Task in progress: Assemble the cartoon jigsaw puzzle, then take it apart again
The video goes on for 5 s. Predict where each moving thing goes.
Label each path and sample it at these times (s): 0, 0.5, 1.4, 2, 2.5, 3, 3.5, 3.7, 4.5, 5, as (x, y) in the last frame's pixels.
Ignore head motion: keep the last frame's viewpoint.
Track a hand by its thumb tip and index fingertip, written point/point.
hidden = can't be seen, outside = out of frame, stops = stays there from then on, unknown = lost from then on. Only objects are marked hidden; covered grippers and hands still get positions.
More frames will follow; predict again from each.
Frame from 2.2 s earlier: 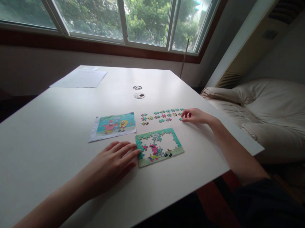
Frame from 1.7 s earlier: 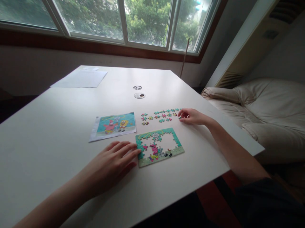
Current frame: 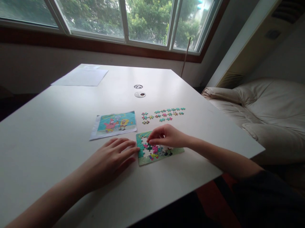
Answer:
teal jigsaw piece: (147, 144) (144, 151) stops
left hand: (133, 157)/(140, 152) (134, 157)/(141, 152) (136, 162)/(145, 155) (136, 163)/(146, 156) (138, 169)/(149, 156) (138, 169)/(147, 154) (134, 154)/(139, 140) stops
right hand: (150, 144)/(148, 143) (145, 150)/(144, 151) (147, 144)/(145, 144) (153, 148)/(151, 148) (183, 144)/(172, 127) (182, 148)/(170, 128) (182, 148)/(171, 128) (182, 148)/(172, 130) (182, 148)/(171, 130) (170, 123)/(164, 119)

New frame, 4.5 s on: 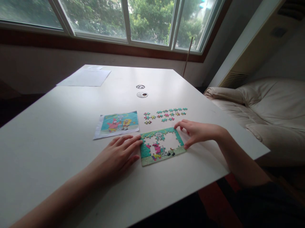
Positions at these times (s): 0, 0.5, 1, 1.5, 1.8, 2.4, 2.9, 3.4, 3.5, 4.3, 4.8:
teal jigsaw piece: (164, 120) (164, 120) (164, 120) (164, 121) (164, 122) (170, 120) (170, 118) (167, 120) (166, 121) (151, 134) (154, 132)
right hand: (185, 149)/(174, 131) (172, 124)/(167, 120) (169, 121)/(165, 119) (166, 123)/(165, 122) (166, 123)/(165, 122) (169, 121)/(169, 119) (170, 120)/(171, 119) (169, 123)/(167, 121) (168, 123)/(166, 121) (153, 131)/(151, 130) (157, 129)/(154, 127)

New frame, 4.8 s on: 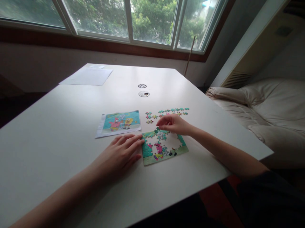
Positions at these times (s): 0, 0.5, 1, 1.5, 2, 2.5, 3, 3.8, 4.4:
teal jigsaw piece: (156, 131) (147, 138) (146, 141) (148, 145) (149, 138) (154, 137) (150, 140) (148, 141) (147, 140)
left hand: (139, 154)/(144, 142) (145, 144)/(145, 144) (143, 140)/(143, 144) (145, 143)/(143, 148) (141, 140)/(144, 141) (140, 144)/(143, 144) (139, 145)/(143, 144) stops
right hand: (158, 129)/(156, 127) (149, 136)/(146, 133) (151, 142)/(145, 138) (151, 149)/(148, 144) (154, 142)/(152, 137) (155, 140)/(154, 135) (151, 144)/(150, 138) (150, 140)/(147, 138) (149, 145)/(147, 137)

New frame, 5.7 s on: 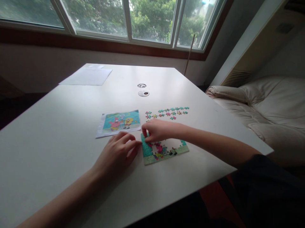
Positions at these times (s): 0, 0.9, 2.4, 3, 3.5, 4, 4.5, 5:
teal jigsaw piece: (144, 138) (180, 117) stops
right hand: (147, 141)/(145, 138) (180, 119)/(178, 120) (194, 108)/(189, 107) (191, 109)/(187, 108) (191, 109)/(187, 107) (189, 109)/(182, 108) (195, 107)/(190, 105) (188, 109)/(186, 108)

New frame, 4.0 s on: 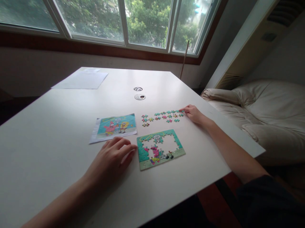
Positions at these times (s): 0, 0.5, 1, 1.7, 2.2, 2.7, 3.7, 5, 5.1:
teal jigsaw piece: (182, 111) (182, 111) (183, 111) (182, 108) (168, 121) (177, 114) (182, 120) stops
teal jigsaw piece: (157, 114) (157, 114) (157, 114) (157, 114) (157, 114) (157, 114) (157, 114) (162, 122) (161, 122)
right hand: (185, 112)/(179, 111) (191, 109)/(186, 108) (184, 112)/(182, 111) (182, 110)/(181, 109) (168, 119)/(168, 122) (176, 112)/(175, 114) (175, 114)/(175, 114) (161, 120)/(162, 119) (161, 121)/(163, 120)

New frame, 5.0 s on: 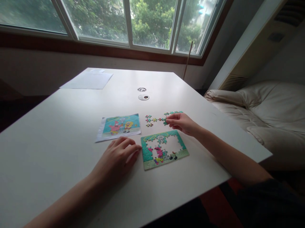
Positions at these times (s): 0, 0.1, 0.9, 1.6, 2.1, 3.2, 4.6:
teal jigsaw piece: (165, 122) (165, 122) (150, 140) (148, 143) stops
left hand: (137, 151)/(142, 149) (137, 151)/(142, 149) (139, 153)/(144, 152) (139, 154)/(144, 152) (138, 154)/(144, 152) (139, 153)/(146, 148) (142, 155)/(148, 148)
right hand: (165, 121)/(166, 120) (165, 122)/(167, 121) (151, 140)/(152, 138) (149, 143)/(150, 141) (148, 144)/(148, 142) (150, 144)/(151, 145) (182, 145)/(176, 133)

